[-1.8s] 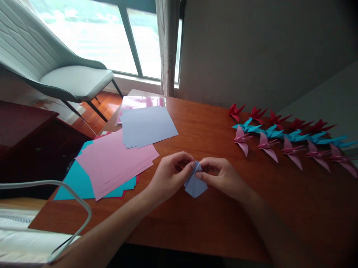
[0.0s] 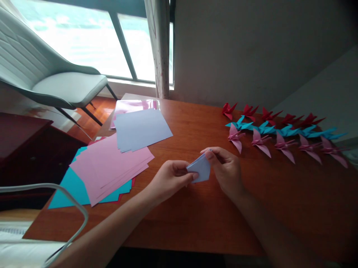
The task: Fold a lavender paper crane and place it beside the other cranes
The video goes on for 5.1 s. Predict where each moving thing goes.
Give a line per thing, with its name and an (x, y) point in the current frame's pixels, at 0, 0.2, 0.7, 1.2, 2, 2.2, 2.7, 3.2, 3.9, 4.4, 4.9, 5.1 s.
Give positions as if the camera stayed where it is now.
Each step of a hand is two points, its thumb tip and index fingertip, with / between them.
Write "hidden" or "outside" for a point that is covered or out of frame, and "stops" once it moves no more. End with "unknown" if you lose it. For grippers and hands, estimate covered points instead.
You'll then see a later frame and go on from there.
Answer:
folded lavender origami paper: (200, 169) (195, 159) (199, 172) (200, 171) (192, 157) (191, 155) (189, 153) (188, 154) (182, 153) (190, 163) (188, 164) (185, 163)
left hand: (202, 177)/(198, 180) (198, 168)/(195, 172) (204, 180)/(198, 185) (202, 178)/(199, 184) (192, 166)/(193, 169) (192, 165)/(194, 166) (191, 163)/(193, 163) (189, 163)/(192, 164) (181, 153)/(187, 155) (193, 162)/(196, 164) (194, 164)/(194, 163) (190, 160)/(193, 160)
right hand: (205, 151)/(202, 155) (194, 163)/(194, 164) (198, 158)/(205, 169) (203, 153)/(212, 170) (199, 157)/(201, 156) (201, 158)/(201, 159) (200, 162)/(197, 158) (198, 165)/(196, 166) (187, 184)/(180, 166) (195, 157)/(194, 159) (193, 161)/(194, 160) (197, 163)/(192, 159)

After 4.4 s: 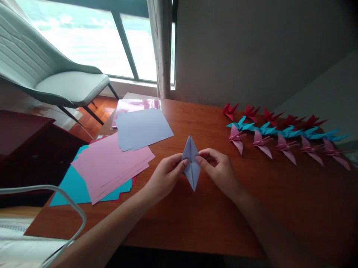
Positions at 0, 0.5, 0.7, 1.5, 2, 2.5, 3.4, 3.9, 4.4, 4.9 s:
left hand: (194, 162)/(197, 164) (195, 164)/(195, 162) (192, 160)/(194, 160) (194, 159)/(196, 163) (193, 161)/(196, 164) (195, 161)/(196, 164) (195, 160)/(195, 165) (197, 164)/(194, 166) (196, 163)/(194, 168) (191, 158)/(190, 174)
right hand: (196, 157)/(195, 159) (194, 161)/(195, 160) (198, 162)/(194, 159) (198, 164)/(194, 167) (200, 164)/(195, 168) (200, 163)/(196, 168) (198, 159)/(196, 168) (199, 156)/(199, 164) (196, 159)/(195, 163) (197, 160)/(195, 166)

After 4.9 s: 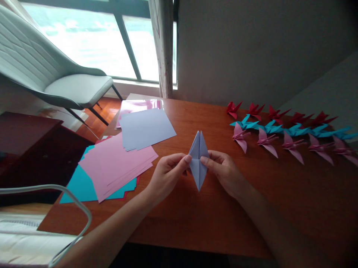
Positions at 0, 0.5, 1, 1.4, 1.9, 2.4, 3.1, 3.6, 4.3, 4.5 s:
folded lavender origami paper: (199, 160) (197, 156) (196, 152) (201, 162) (197, 161) (196, 161) (195, 159) (195, 159) (189, 156) (190, 158)
left hand: (194, 157)/(193, 173) (202, 166)/(201, 164) (188, 151)/(186, 161) (197, 162)/(197, 174) (201, 169)/(202, 175) (201, 167)/(204, 171) (199, 167)/(201, 173) (198, 164)/(204, 169) (186, 152)/(195, 165) (190, 155)/(196, 163)
right hand: (200, 159)/(198, 165) (197, 160)/(198, 165) (199, 165)/(194, 164) (200, 167)/(200, 166) (197, 162)/(198, 162) (206, 155)/(208, 146) (203, 158)/(202, 157) (203, 159)/(201, 160) (201, 171)/(189, 168) (203, 167)/(194, 165)

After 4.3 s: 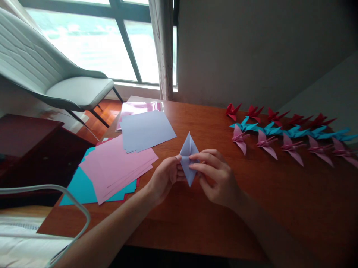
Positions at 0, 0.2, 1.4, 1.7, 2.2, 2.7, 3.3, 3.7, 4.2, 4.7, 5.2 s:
folded lavender origami paper: (189, 159) (190, 160) (196, 156) (199, 156) (203, 153) (204, 152) (201, 167) (200, 169) (195, 172) (197, 169) (198, 164)
left hand: (186, 155)/(195, 167) (190, 157)/(195, 165) (201, 167)/(200, 170) (201, 165)/(198, 171) (202, 168)/(196, 175) (200, 166)/(195, 174) (203, 173)/(200, 181) (203, 171)/(200, 177) (198, 164)/(190, 177) (204, 175)/(198, 178) (183, 165)/(191, 153)
right hand: (201, 173)/(189, 171) (203, 169)/(194, 167) (197, 161)/(199, 164) (200, 159)/(201, 168) (204, 155)/(204, 162) (207, 153)/(206, 162) (195, 164)/(199, 169) (195, 165)/(198, 167) (199, 161)/(202, 168) (201, 158)/(202, 165) (206, 161)/(208, 162)

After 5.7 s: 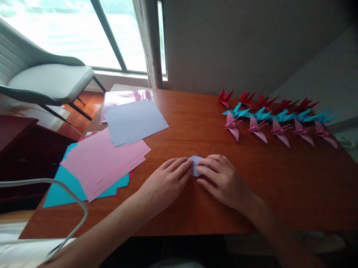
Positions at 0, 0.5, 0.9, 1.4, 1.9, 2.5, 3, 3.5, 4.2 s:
left hand: (185, 180)/(193, 169) (188, 176)/(193, 172) (189, 172)/(194, 170) (190, 168)/(193, 170) (190, 168)/(192, 169) (188, 172)/(192, 173) (189, 172)/(191, 173) (189, 169)/(193, 170) (190, 168)/(193, 170)
right hand: (201, 177)/(196, 170) (201, 174)/(197, 176) (200, 173)/(196, 175) (200, 170)/(197, 174) (200, 168)/(199, 171) (200, 173)/(196, 175) (197, 174)/(195, 176) (199, 169)/(199, 172) (198, 168)/(198, 171)

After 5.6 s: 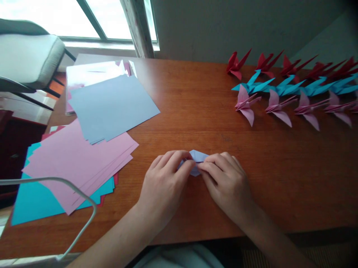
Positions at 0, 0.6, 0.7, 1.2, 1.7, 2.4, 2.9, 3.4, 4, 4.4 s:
left hand: (191, 167)/(194, 166) (194, 200)/(200, 182) (192, 202)/(200, 181) (187, 190)/(194, 172) (187, 185)/(195, 174) (189, 181)/(193, 176) (188, 179)/(193, 176) (190, 177)/(194, 174) (191, 171)/(193, 172) (193, 173)/(194, 171)
right hand: (202, 168)/(199, 170) (200, 172)/(195, 159) (202, 175)/(197, 161) (197, 195)/(189, 184) (204, 181)/(199, 180) (203, 176)/(198, 178) (203, 177)/(199, 181) (203, 172)/(199, 173) (202, 170)/(199, 173) (205, 171)/(199, 171)

